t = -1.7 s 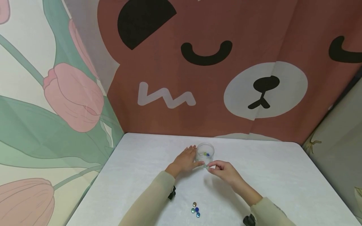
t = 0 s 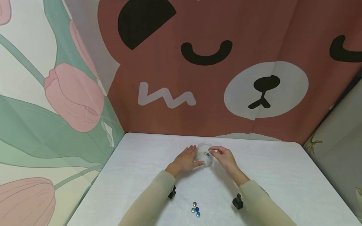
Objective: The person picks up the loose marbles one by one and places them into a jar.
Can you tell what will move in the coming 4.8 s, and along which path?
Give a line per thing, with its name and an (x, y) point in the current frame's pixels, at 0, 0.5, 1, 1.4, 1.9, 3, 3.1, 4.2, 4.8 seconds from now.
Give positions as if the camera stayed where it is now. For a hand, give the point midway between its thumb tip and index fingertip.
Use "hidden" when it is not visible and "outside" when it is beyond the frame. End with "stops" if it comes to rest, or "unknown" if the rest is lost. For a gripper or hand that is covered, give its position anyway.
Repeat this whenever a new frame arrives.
light green glass marble: (210, 150) (209, 149) (202, 153) stops
right hand: (211, 150) (211, 149) (210, 148) (210, 149) (209, 153) (205, 169) (204, 172) (198, 195) (197, 201)

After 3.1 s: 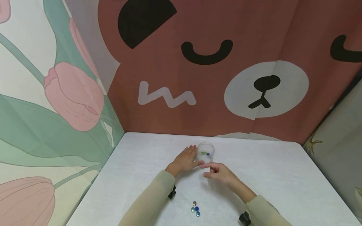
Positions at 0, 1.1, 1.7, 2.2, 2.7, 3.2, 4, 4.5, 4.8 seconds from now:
amber glass marble: (195, 203) (195, 203) (195, 203) (195, 203) (195, 203) (195, 203) (194, 199) (195, 192) (195, 188)
right hand: (204, 171) (198, 194) (197, 200) (196, 204) (196, 204) (196, 205) (195, 201) (196, 194) (196, 190)

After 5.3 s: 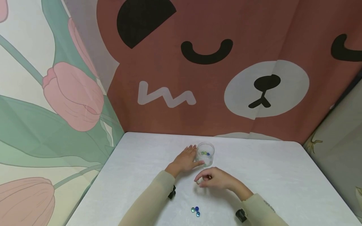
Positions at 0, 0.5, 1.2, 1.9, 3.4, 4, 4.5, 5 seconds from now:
amber glass marble: (197, 182) (199, 173) (202, 165) (204, 157) (209, 150) hidden hidden hidden
right hand: (199, 185) (200, 175) (202, 166) (205, 158) (210, 150) stops

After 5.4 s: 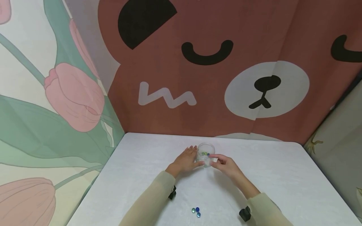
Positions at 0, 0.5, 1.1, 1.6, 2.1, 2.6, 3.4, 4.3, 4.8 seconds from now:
right hand: (211, 159) (209, 171) (205, 188) (202, 200) (200, 206) (198, 208) (197, 210) (198, 209) (197, 207)

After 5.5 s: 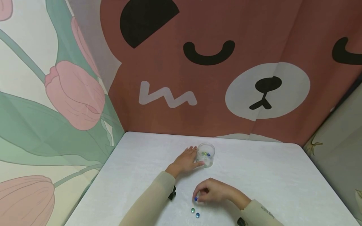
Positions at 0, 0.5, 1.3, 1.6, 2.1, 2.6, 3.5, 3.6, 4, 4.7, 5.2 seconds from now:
dark blue glass marble: (196, 199) (197, 193) (200, 180) (201, 175) (204, 166) (205, 159) (208, 152) (208, 152) (209, 150) (209, 149) (204, 154)
right hand: (197, 200) (198, 194) (202, 181) (203, 176) (205, 168) (207, 161) (209, 152) (209, 152) stops

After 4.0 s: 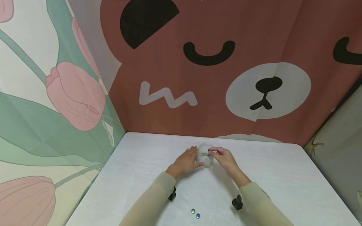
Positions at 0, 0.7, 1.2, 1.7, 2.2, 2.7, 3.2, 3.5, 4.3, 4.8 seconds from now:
dark blue glass marble: (209, 151) (209, 149) (204, 154) (199, 159) stops
right hand: (210, 151) (211, 150) (210, 149) (211, 149) (211, 152) (211, 157) (208, 168) (208, 178) (202, 199) (199, 208)

